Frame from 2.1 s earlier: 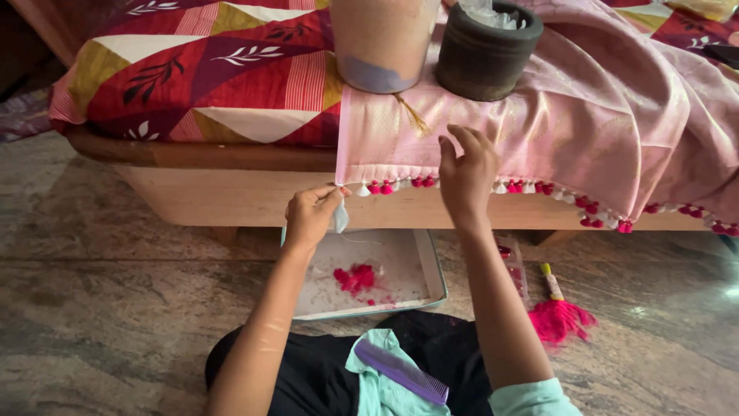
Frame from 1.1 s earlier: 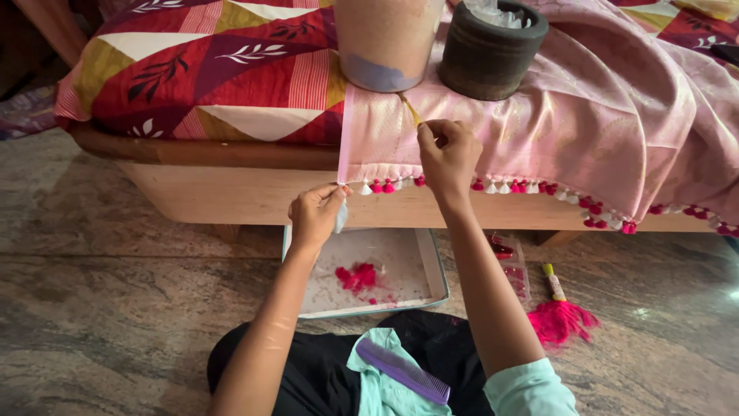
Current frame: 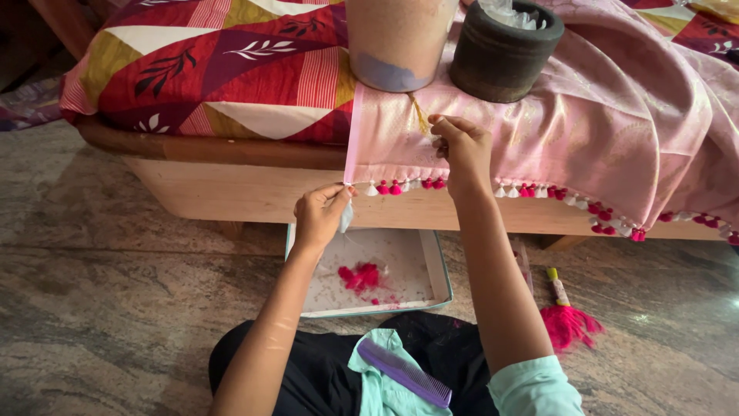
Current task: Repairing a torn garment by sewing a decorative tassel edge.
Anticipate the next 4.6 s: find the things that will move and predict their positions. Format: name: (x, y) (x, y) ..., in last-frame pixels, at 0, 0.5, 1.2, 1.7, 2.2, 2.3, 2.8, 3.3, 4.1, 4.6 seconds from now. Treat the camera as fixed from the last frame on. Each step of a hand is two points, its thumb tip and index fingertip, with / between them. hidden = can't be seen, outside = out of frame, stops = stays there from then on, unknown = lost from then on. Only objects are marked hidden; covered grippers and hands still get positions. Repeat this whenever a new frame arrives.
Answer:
gold thread strand: (427, 121) (434, 124) hidden hidden hidden hidden (500, 332) (498, 331) (495, 328) (404, 233)
right hand: (438, 121)/(432, 117) (442, 121)/(437, 122) (461, 220)/(457, 227) unknown

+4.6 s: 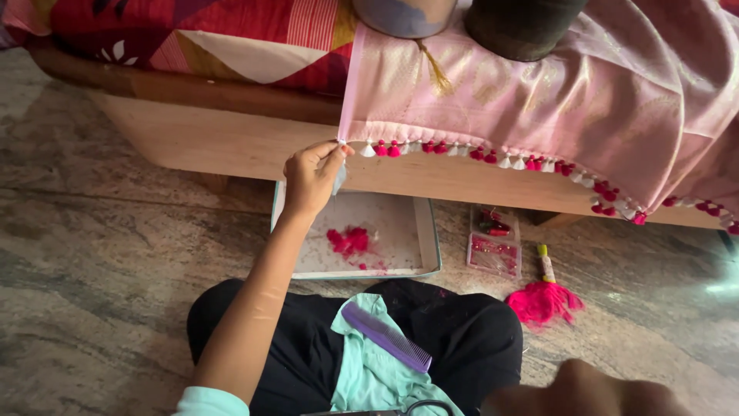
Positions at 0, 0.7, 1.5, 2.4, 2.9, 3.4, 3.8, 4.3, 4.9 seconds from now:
gold thread strand: (410, 219) (353, 153) hidden (350, 147) (354, 148) (357, 163) (358, 158) (360, 151) (363, 143)

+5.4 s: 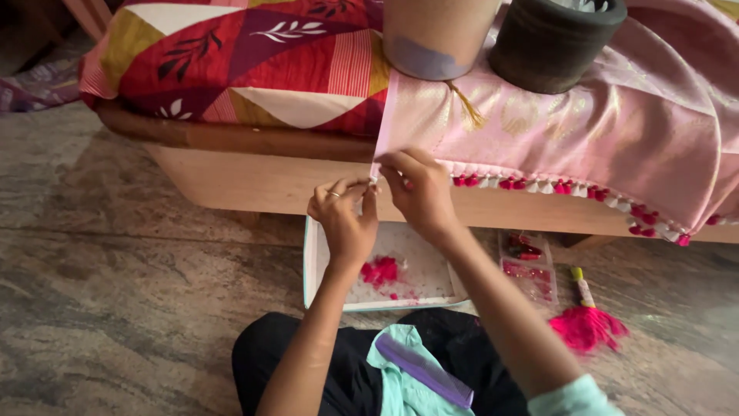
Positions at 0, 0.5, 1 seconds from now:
gold thread strand: (386, 177) (384, 176) (364, 169)
right hand: (378, 175)/(373, 168) (390, 187)/(387, 182) (392, 189)/(393, 190)

